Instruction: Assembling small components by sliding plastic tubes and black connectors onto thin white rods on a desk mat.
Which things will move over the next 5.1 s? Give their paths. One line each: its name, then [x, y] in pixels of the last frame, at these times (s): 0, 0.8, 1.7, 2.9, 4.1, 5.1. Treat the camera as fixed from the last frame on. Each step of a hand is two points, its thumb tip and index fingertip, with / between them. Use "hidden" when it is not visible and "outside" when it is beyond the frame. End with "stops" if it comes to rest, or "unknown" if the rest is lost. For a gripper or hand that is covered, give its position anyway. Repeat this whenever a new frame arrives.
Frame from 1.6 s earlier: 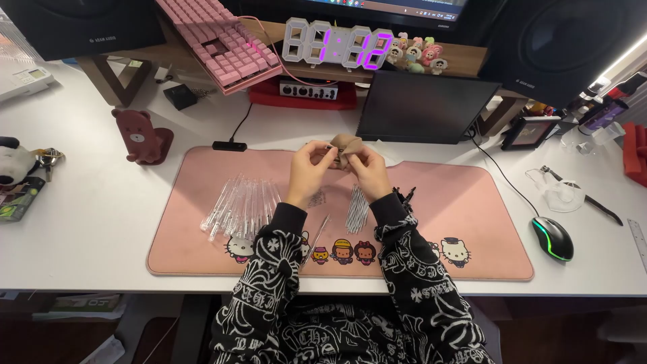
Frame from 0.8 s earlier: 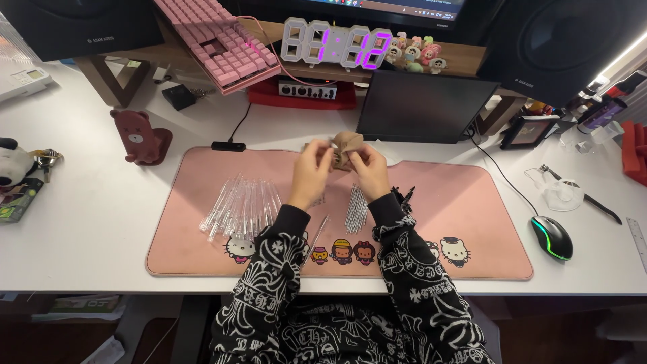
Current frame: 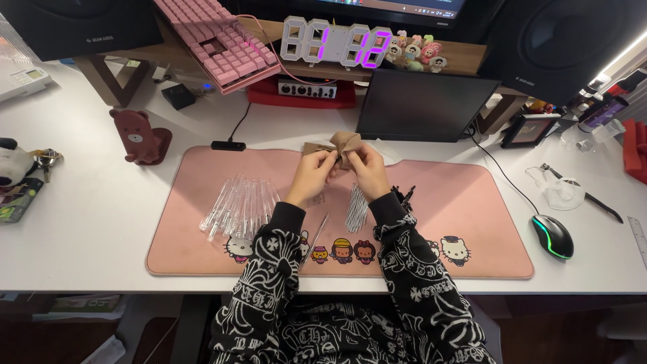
brown printed cloth: [341, 147] [340, 146] [340, 146] [340, 145] [340, 146] [328, 153]
left hand: [336, 152]/[340, 168] [341, 154]/[338, 164] [345, 157]/[339, 162] [342, 156]/[337, 160] [338, 152]/[339, 161] [313, 136]/[309, 135]
right hand: [347, 150]/[342, 147] [348, 150]/[343, 147] [349, 150]/[344, 147] [348, 150]/[343, 147] [347, 150]/[343, 146] [315, 140]/[317, 130]

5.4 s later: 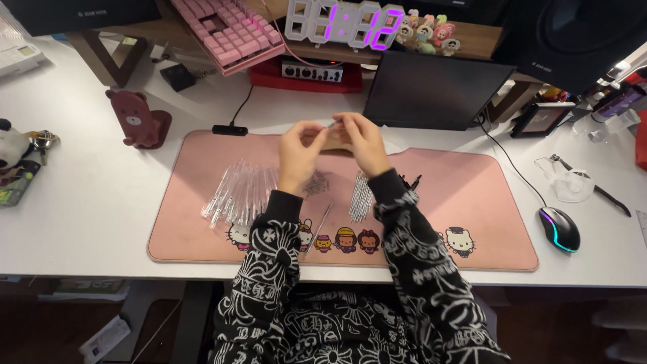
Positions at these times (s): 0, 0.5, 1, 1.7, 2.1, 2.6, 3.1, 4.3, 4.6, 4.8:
clear plastic pen tube: [319, 226] [319, 226] [326, 219] [334, 208] [340, 196] [338, 181] stops
black pen connector: [334, 124] [359, 143] [363, 144] [361, 145] [370, 142] [370, 141] [371, 141] [368, 143] [365, 145] [363, 147]
left hand: [329, 129]/[325, 127] [339, 179]/[331, 174] [334, 211]/[319, 207] [339, 213]/[326, 212] [352, 185]/[347, 178] [347, 164]/[348, 164] [345, 164]/[347, 167] stops
right hand: [348, 117]/[334, 116] [371, 136]/[363, 129] [375, 140]/[373, 132] [374, 139]/[372, 132] [382, 137]/[382, 129] [383, 135]/[382, 126] [384, 135]/[383, 125] [379, 135]/[377, 128] stops

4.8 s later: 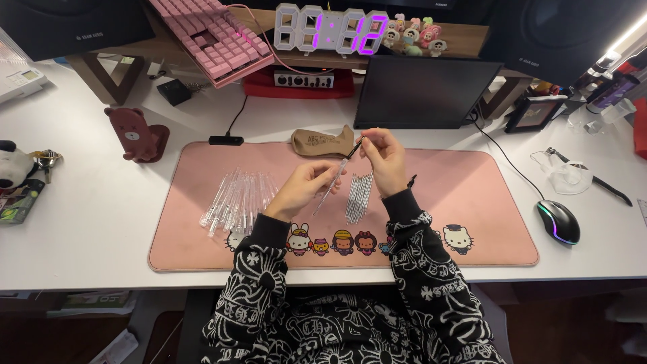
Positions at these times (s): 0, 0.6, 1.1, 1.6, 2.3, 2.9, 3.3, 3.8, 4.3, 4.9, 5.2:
clear plastic pen tube: [331, 185] [332, 185] [329, 185] [330, 183] [334, 177] [334, 175] [333, 174] [334, 173] [332, 173] [334, 166] [335, 150]
black pen connector: [355, 150] [353, 154] [343, 160] [341, 160] [344, 155] [345, 149] [345, 148] [346, 147] [342, 148] [352, 146] [359, 146]
left hand: [337, 168]/[343, 171] [338, 170]/[344, 172] [336, 166]/[343, 169] [335, 164]/[342, 167] [340, 170]/[345, 170] [339, 169]/[343, 167] [339, 169]/[343, 167] [339, 168]/[343, 165] [338, 164]/[343, 163] [332, 162]/[339, 161] [288, 137]/[320, 147]
right hand: [365, 139]/[363, 132] [360, 142]/[359, 137] [350, 149]/[350, 143] [345, 152]/[343, 145] [350, 147]/[347, 137] [337, 159]/[346, 130] [338, 159]/[349, 130] [341, 156]/[348, 133] [344, 152]/[344, 131] [346, 153]/[350, 135] [368, 140]/[367, 139]

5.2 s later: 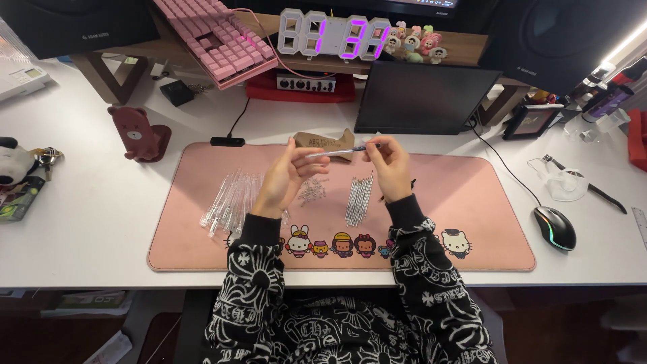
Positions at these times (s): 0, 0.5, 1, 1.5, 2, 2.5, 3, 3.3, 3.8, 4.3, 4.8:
clear plastic pen tube: [336, 153] [320, 157] [344, 164] [353, 148] [318, 159] [316, 170] [353, 167] [370, 169] [375, 177] [371, 180] [371, 181]
black pen connector: [360, 149] [340, 169] [328, 176] [325, 150] [295, 139] [313, 140] [345, 140] [362, 140] [366, 145] [361, 150] [362, 151]
left hand: [290, 139]/[321, 149] [319, 152]/[329, 151] [324, 159]/[342, 166] [310, 151]/[322, 145] [302, 147]/[304, 132] [308, 153]/[305, 133] [334, 137]/[338, 137] [297, 102]/[296, 79] [311, 86]/[307, 75] [317, 76]/[316, 67] [322, 75]/[315, 66]
right hand: [369, 143]/[368, 142] [346, 168]/[341, 166] [352, 157]/[346, 157] [371, 145]/[366, 145] [334, 178]/[331, 162] [351, 166]/[332, 160] [352, 174]/[349, 187] [370, 177]/[369, 190] [373, 183]/[369, 195] [370, 189]/[370, 200] [372, 189]/[371, 200]

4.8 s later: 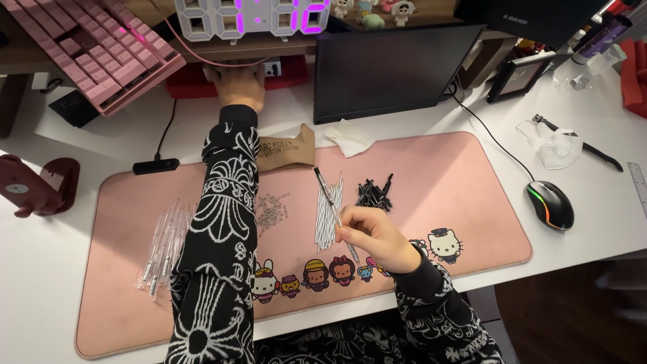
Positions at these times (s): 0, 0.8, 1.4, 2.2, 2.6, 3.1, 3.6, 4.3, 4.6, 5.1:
clear plastic pen tube: [337, 216] [350, 180] [324, 171] [337, 214] [337, 212] [339, 212] [343, 193] [296, 216] [298, 215] [297, 240]
black pen connector: [319, 178] [340, 138] [316, 140] [325, 176] [324, 175] [326, 173] [332, 151] [291, 171] [278, 175] [303, 190]
left hand: [263, 63]/[252, 52] [272, 112]/[258, 83] [275, 121]/[277, 104] [260, 69]/[240, 62] [262, 67]/[244, 67] [267, 68]/[241, 61] [259, 104]/[241, 80] [301, 202]/[286, 159] [288, 198]/[266, 154] [302, 216]/[301, 198]
right hand: [338, 228]/[339, 240] [348, 193]/[347, 204] [323, 186]/[324, 197] [337, 229]/[337, 237] [339, 227]/[338, 235] [340, 227]/[343, 235] [341, 206]/[342, 217] [295, 222]/[299, 232] [300, 212]/[303, 227] [319, 190]/[301, 179]

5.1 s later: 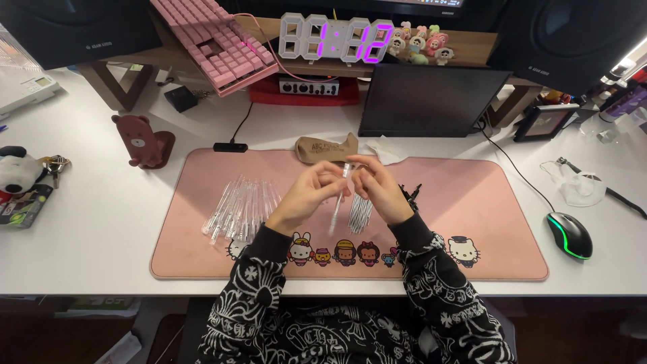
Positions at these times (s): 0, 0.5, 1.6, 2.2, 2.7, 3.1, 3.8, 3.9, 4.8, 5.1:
clear plastic pen tube: [339, 202] [356, 157] [352, 165] [420, 186] [462, 197] [458, 203] [452, 212] stops
black pen connector: [347, 171] [383, 155] [329, 162] hidden hidden hidden [455, 229] stops
left hand: [346, 184]/[346, 172] [289, 146]/[326, 156] [316, 164]/[329, 156] [350, 223]/[361, 217] [260, 210]/[262, 203] [208, 207]/[205, 208] [219, 209]/[212, 209] [221, 209]/[214, 210] [215, 208]/[211, 213] [210, 193]/[202, 200]
right hand: [361, 169]/[347, 160] [389, 152]/[386, 152] [373, 163]/[363, 160] [420, 176]/[413, 171] [457, 203]/[465, 197] [438, 187]/[445, 182] [300, 158]/[305, 149] [298, 156]/[303, 146] [303, 154]/[304, 149] [315, 140]/[318, 133]

